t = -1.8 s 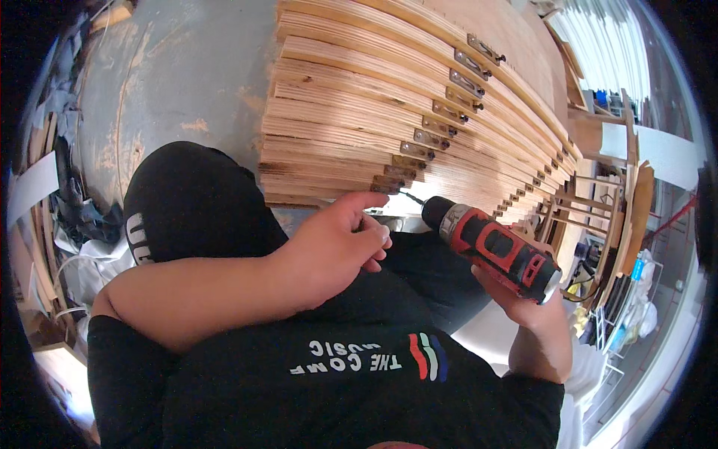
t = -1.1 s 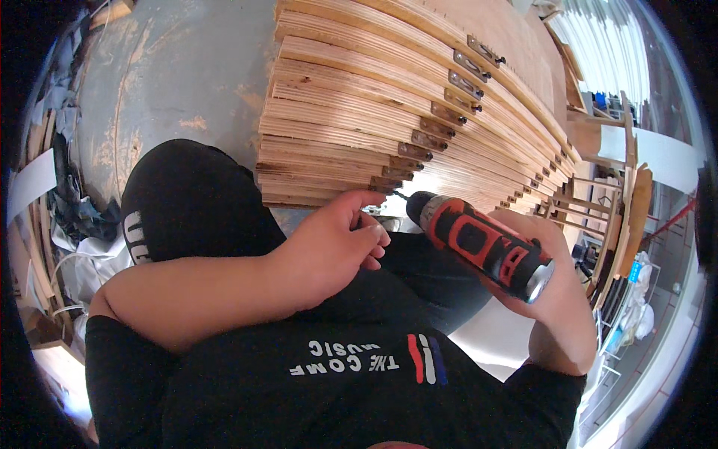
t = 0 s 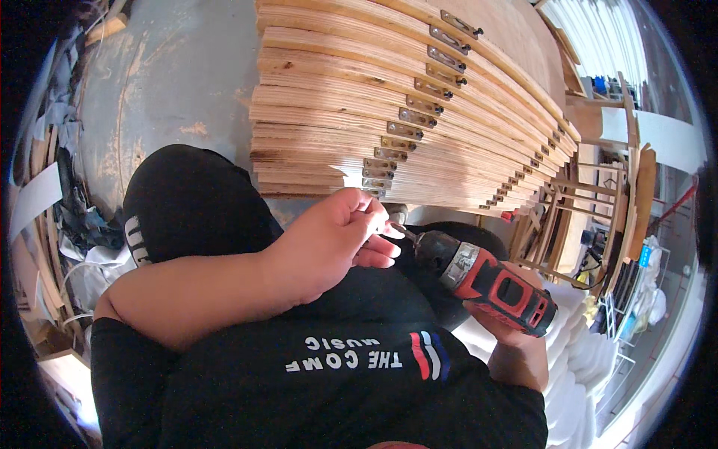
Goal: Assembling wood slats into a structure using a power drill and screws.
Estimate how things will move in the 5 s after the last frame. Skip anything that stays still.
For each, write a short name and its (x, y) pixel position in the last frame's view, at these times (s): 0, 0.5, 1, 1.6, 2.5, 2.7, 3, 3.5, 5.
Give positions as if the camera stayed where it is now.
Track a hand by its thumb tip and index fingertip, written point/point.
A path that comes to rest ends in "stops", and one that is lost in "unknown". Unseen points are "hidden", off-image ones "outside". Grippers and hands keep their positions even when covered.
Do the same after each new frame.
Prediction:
red and black cordless drill: (494, 284) (490, 287) (498, 278) (499, 282) (500, 282) (494, 282) (495, 270) (483, 238) (490, 280)
left hand: (378, 210)/(383, 222) (374, 203)/(375, 217) (378, 204)/(386, 209) (372, 194)/(390, 208) (388, 216)/(393, 226) (387, 217)/(387, 228) (391, 223)/(391, 229) (368, 214)/(379, 205) (392, 232)/(391, 234)
right hand: (464, 311)/(478, 283) (454, 311)/(467, 285) (462, 302)/(472, 269) (459, 301)/(474, 275) (462, 304)/(471, 269) (460, 306)/(467, 268) (462, 301)/(474, 267) (468, 270)/(475, 232) (465, 310)/(480, 276)

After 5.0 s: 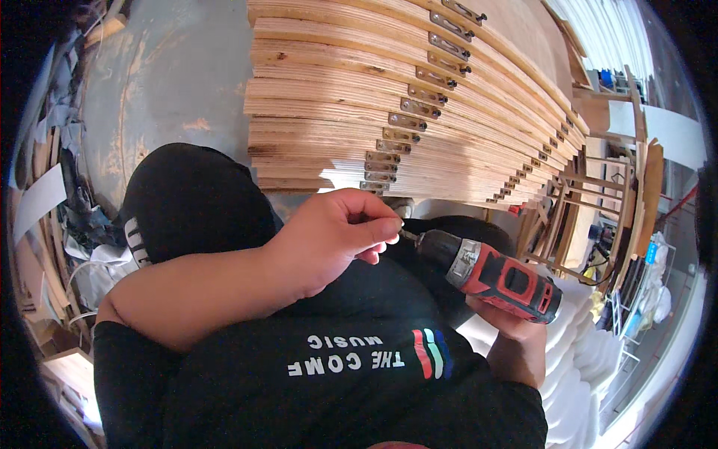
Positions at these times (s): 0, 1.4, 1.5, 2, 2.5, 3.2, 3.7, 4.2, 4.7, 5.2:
red and black cordless drill: (497, 276) (482, 236) (484, 236) (470, 231) (466, 241) (476, 275) (476, 282) (424, 286) (413, 290) (416, 287)
left hand: (395, 227)/(395, 229) (378, 225)/(376, 202) (379, 226)/(377, 203) (377, 223)/(374, 205) (370, 216)/(378, 209) (378, 231)/(386, 242) (374, 224)/(389, 226) (364, 217)/(373, 219) (358, 210)/(366, 213) (365, 226)/(366, 223)
right hand: (470, 307)/(487, 273) (469, 267)/(475, 232) (470, 270)/(475, 231) (474, 266)/(475, 225) (470, 270)/(476, 238) (449, 304)/(463, 273) (443, 307)/(451, 285) (402, 283)/(410, 266) (403, 294)/(409, 273) (398, 285)/(404, 271)

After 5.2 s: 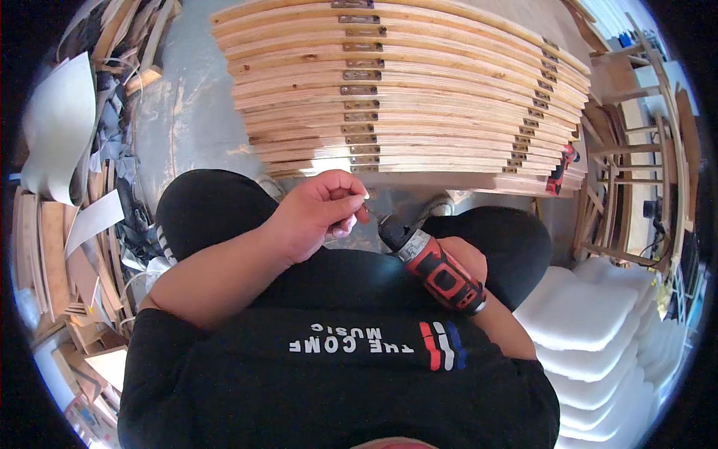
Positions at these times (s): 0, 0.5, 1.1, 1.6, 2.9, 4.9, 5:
red and black cordless drill: (435, 269) (435, 270) (455, 266) (470, 211) (451, 198) (463, 219) (461, 220)
left hand: (359, 199)/(361, 197) (362, 206)/(359, 212) (372, 214)/(371, 211) (362, 230)/(368, 186) (359, 231)/(362, 182) (354, 226)/(368, 191) (355, 225)/(369, 194)
right hand: (414, 267)/(423, 254) (417, 272)/(423, 257) (429, 286)/(437, 262) (462, 243)/(464, 212) (462, 230)/(451, 189) (460, 256)/(454, 217) (458, 257)/(456, 220)

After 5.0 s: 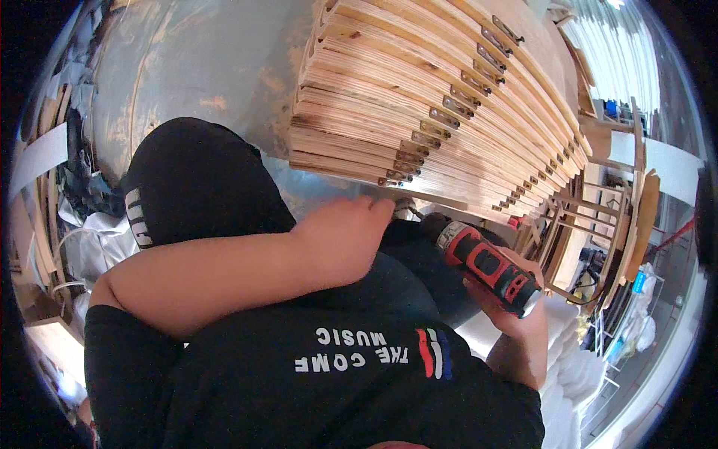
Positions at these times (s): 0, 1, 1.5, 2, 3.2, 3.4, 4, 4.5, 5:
red and black cordless drill: (481, 259) (478, 286) (483, 289) (485, 261) (461, 231) (459, 228) (455, 219) (448, 218) (480, 252)
left hand: (364, 233)/(381, 203) (397, 217)/(397, 217) (401, 232)/(396, 235) (384, 218)/(388, 226) (370, 211)/(379, 194) (370, 211)/(379, 199) (363, 214)/(372, 199) (367, 217)/(374, 198) (388, 201)/(384, 212)
right hand: (471, 289)/(477, 259) (452, 311)/(465, 284) (457, 311)/(466, 282) (464, 284)/(475, 257) (469, 260)/(464, 222) (472, 257)/(465, 220) (472, 249)/(471, 214) (463, 246)/(465, 212) (464, 280)/(469, 248)

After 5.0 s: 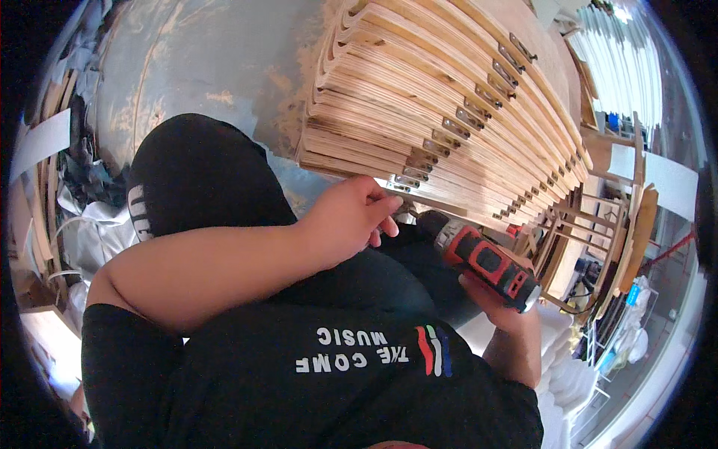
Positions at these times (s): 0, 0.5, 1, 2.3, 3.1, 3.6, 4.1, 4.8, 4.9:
red and black cordless drill: (480, 257) (488, 273) (496, 264) (472, 224) (461, 220) (476, 267) (480, 274) (494, 274) (494, 273)
left hand: (392, 205)/(388, 215) (411, 222)/(407, 229) (415, 233)/(411, 225) (389, 220)/(379, 206) (380, 215)/(382, 208) (392, 219)/(393, 223) (405, 220)/(406, 218) (415, 225)/(413, 231) (414, 225)/(412, 230)
right hand: (463, 284)/(469, 252) (460, 300)/(472, 274) (464, 296)/(473, 265) (480, 259)/(483, 219) (481, 249)/(480, 212) (457, 292)/(466, 266) (455, 300)/(466, 275) (466, 301)/(478, 274) (467, 299)/(478, 271)

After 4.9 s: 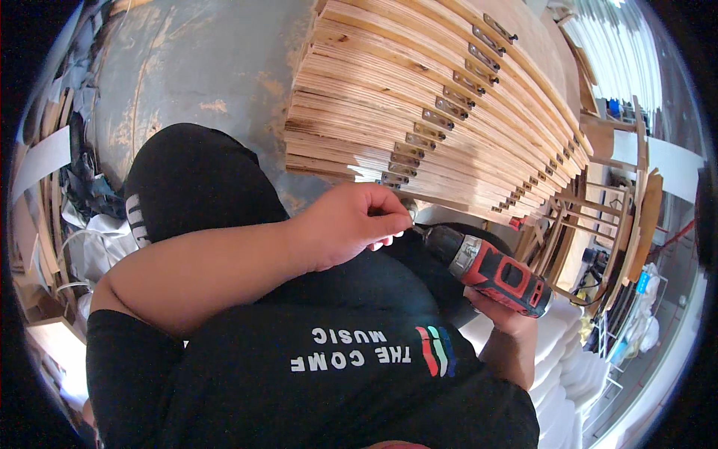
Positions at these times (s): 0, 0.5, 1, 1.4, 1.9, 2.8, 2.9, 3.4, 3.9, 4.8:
red and black cordless drill: (494, 271) (503, 228) (493, 218) (485, 208) (475, 206) (504, 267) (507, 267) (510, 231) (499, 215) (506, 216)
small dark screw: (411, 226) (408, 175) (395, 170) (391, 169) hidden hidden hidden hidden hidden hidden
small dark screw: hidden hidden hidden hidden hidden (416, 225) (416, 226) (408, 173) (397, 161) (406, 161)
left hand: (407, 223)/(405, 229) (388, 226)/(385, 219) (390, 220)/(386, 213) (375, 218)/(383, 212) (396, 228)/(399, 229) (411, 222)/(408, 220) (412, 224)/(407, 223) (400, 234)/(400, 224) stops
right hand: (466, 299)/(477, 269) (486, 265)/(499, 225) (482, 258)/(489, 218) (493, 249)/(503, 194) (489, 244)/(487, 190) (475, 301)/(486, 265) (477, 303)/(487, 264) (486, 270)/(496, 233) (483, 251)/(492, 212) (491, 255)/(504, 214)

